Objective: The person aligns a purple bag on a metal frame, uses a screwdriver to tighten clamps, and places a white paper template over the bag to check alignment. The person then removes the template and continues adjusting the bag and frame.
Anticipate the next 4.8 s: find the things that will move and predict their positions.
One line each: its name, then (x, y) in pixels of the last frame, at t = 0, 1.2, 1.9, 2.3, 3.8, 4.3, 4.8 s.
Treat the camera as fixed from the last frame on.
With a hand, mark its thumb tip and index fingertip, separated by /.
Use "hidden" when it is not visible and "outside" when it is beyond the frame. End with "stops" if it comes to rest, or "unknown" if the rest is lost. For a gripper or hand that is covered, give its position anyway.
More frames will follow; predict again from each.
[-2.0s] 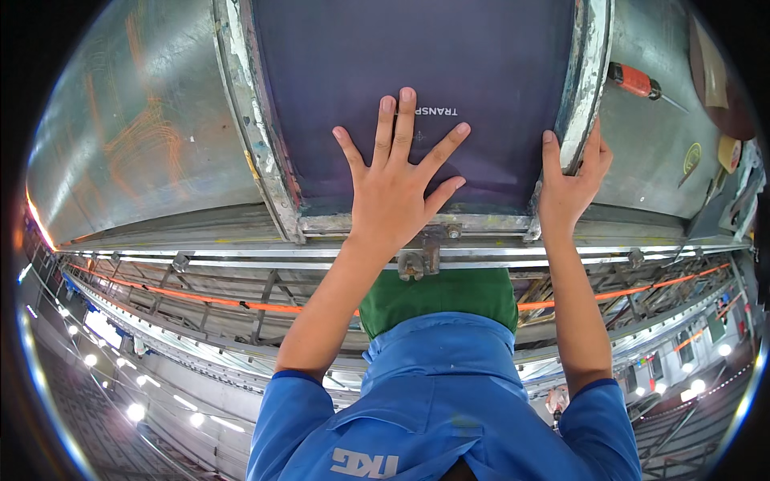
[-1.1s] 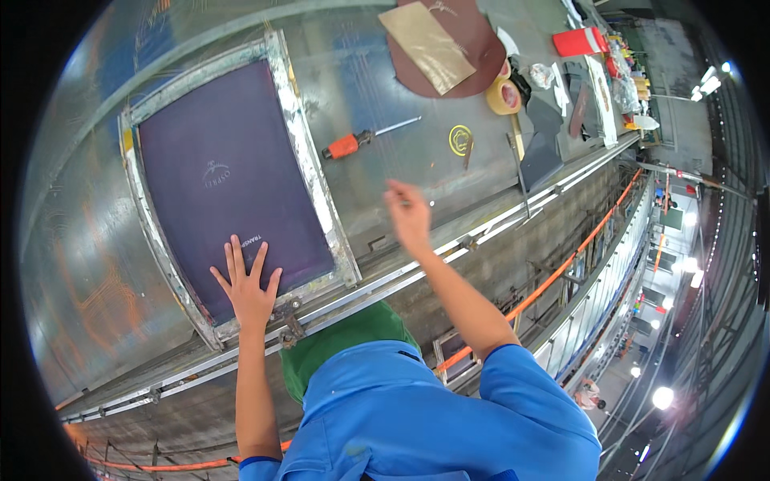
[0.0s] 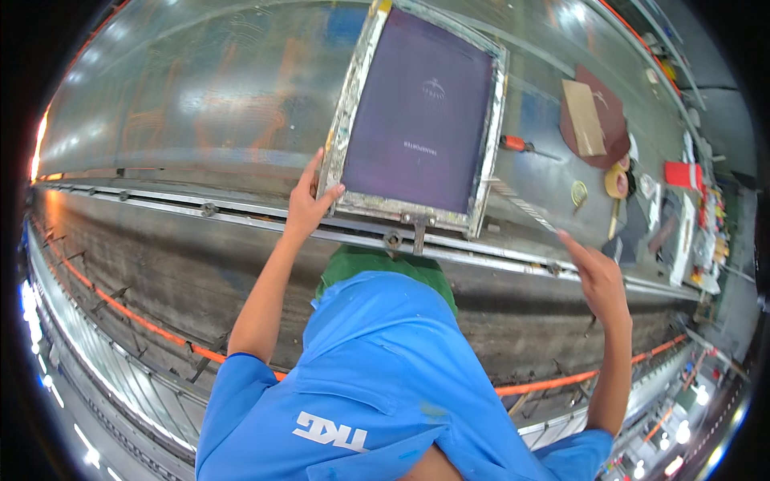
purple printing screen in metal frame: (422, 115) (412, 119) (405, 131) (402, 142) (398, 156) stops
metal T-handle socket wrench: (538, 218) (479, 174) (475, 122) (480, 129) stops
left hand: (340, 188)/(320, 154) (335, 189)/(319, 155) (335, 142)/(313, 129) (332, 143)/(314, 125) (413, 201)/(411, 166) (412, 201)/(411, 166) (418, 202)/(418, 172)
right hand: (580, 261)/(564, 230) (498, 208)/(491, 188) (466, 147)/(491, 135) (466, 150)/(489, 141) stops

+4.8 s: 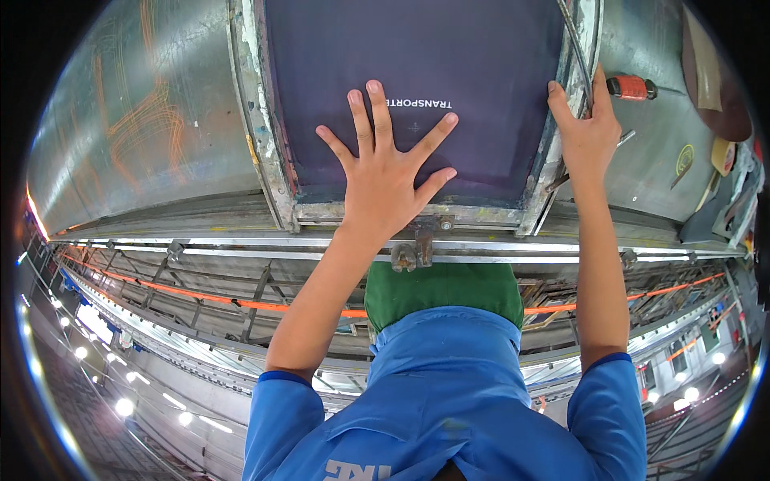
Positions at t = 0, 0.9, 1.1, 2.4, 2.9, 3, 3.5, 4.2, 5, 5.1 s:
purple printing screen in metal frame: (414, 72) (417, 69) (414, 70) (420, 86) (419, 87) (418, 88) (417, 94) (418, 100) (417, 86) (418, 84)
metal T-handle socket wrench: (580, 58) (581, 58) (582, 57) (591, 54) (590, 57) (589, 58) (585, 61) (595, 66) stops

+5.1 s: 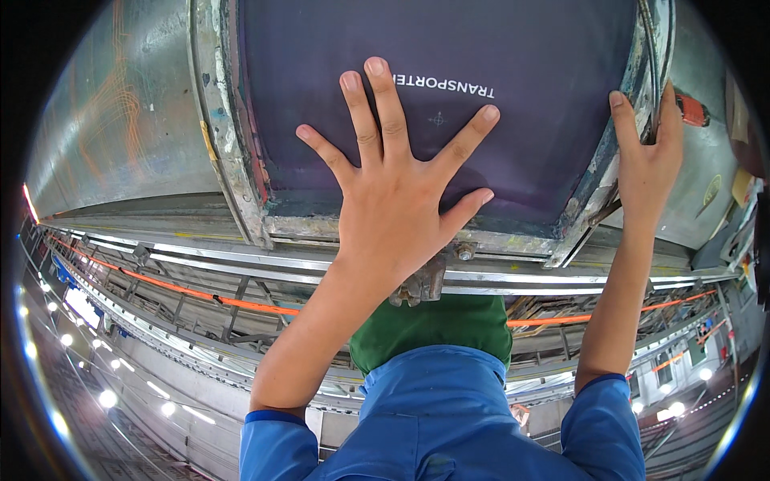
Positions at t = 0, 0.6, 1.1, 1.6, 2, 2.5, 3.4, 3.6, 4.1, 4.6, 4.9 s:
purple printing screen in metal frame: (439, 66) outside stops
metal T-handle socket wrench: (656, 72) (620, 43) (707, 160) (735, 188) (743, 350) (480, 454) (419, 458) (406, 452) (409, 450) (372, 466) (364, 475)
right hand: (615, 92)/(653, 77) (593, 83)/(660, 72) (695, 173)/(703, 166) (724, 195)/(725, 176) unknown

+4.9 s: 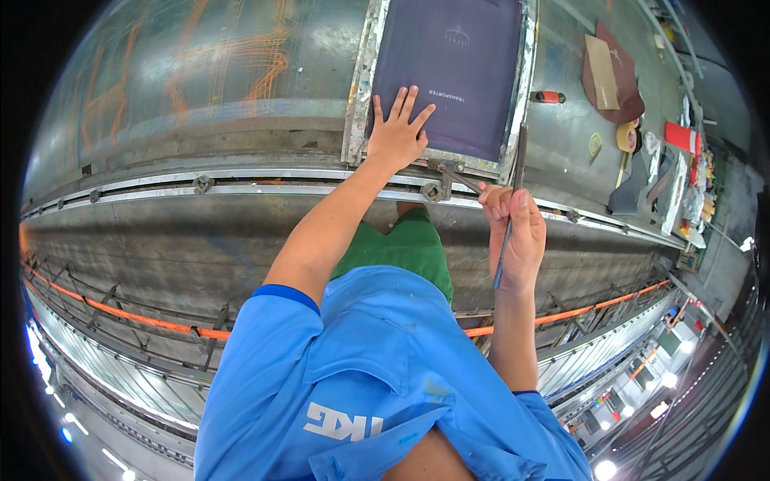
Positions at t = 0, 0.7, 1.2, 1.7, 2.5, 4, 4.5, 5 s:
metal T-handle socket wrench: (469, 185) (485, 186) (483, 188) (489, 185) (528, 226) (516, 302) (500, 262) (504, 208)
orange-handled screwdriver: (553, 97) (553, 97) (553, 97) (553, 97) (553, 97) (533, 147) (518, 153) (528, 187)
right hand: (525, 193)/(503, 214) (524, 173)/(514, 171) (518, 165)/(502, 160) (500, 159)/(472, 160) (538, 236)/(517, 223) (535, 317)/(518, 306) (527, 316)/(494, 303) (519, 262)/(512, 243)

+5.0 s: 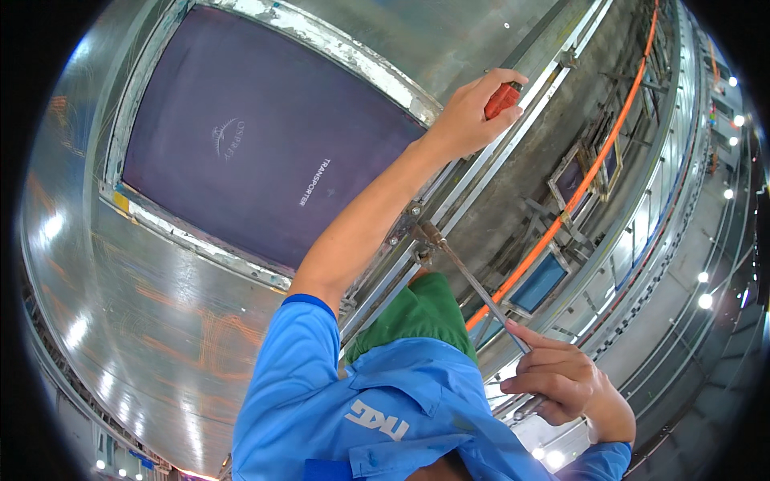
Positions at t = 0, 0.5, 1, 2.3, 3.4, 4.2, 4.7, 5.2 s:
metal T-handle socket wrench: (487, 299) (476, 286) (465, 278) (477, 275) (462, 279) (469, 303) (459, 307) (458, 315)
left hand: (522, 114)/(522, 81) (512, 116)/(513, 97) (511, 112)/(514, 90) (505, 110)/(509, 86) (518, 100)/(513, 86) (512, 90)/(511, 79) stops
right hand: (520, 404)/(507, 381) (500, 405)/(498, 383) (489, 396)/(504, 384) (586, 348)/(577, 329) (508, 340)/(546, 354) (490, 358)/(521, 391) (481, 373)/(499, 403) (478, 375)/(488, 407)

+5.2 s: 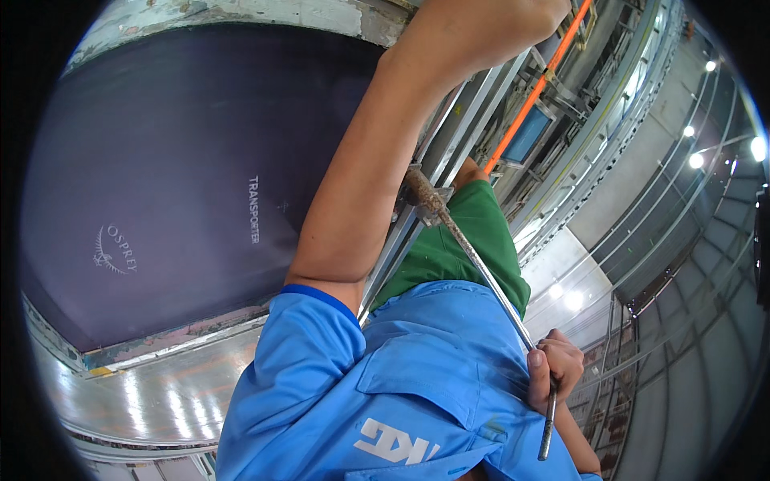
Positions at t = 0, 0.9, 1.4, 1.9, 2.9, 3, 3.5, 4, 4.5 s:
metal T-handle socket wrench: (491, 280) (489, 280) (648, 293) hidden hidden hidden hidden hidden hidden
left hand: outside (560, 4)/outside outside outside (359, 202)/(321, 220) (348, 207)/(306, 223) (363, 158)/(285, 156) (347, 183)/(279, 186) (331, 194)/(266, 199)
right hand: (527, 352)/(538, 372) (517, 341)/(530, 363) (658, 294)/(636, 305) unknown

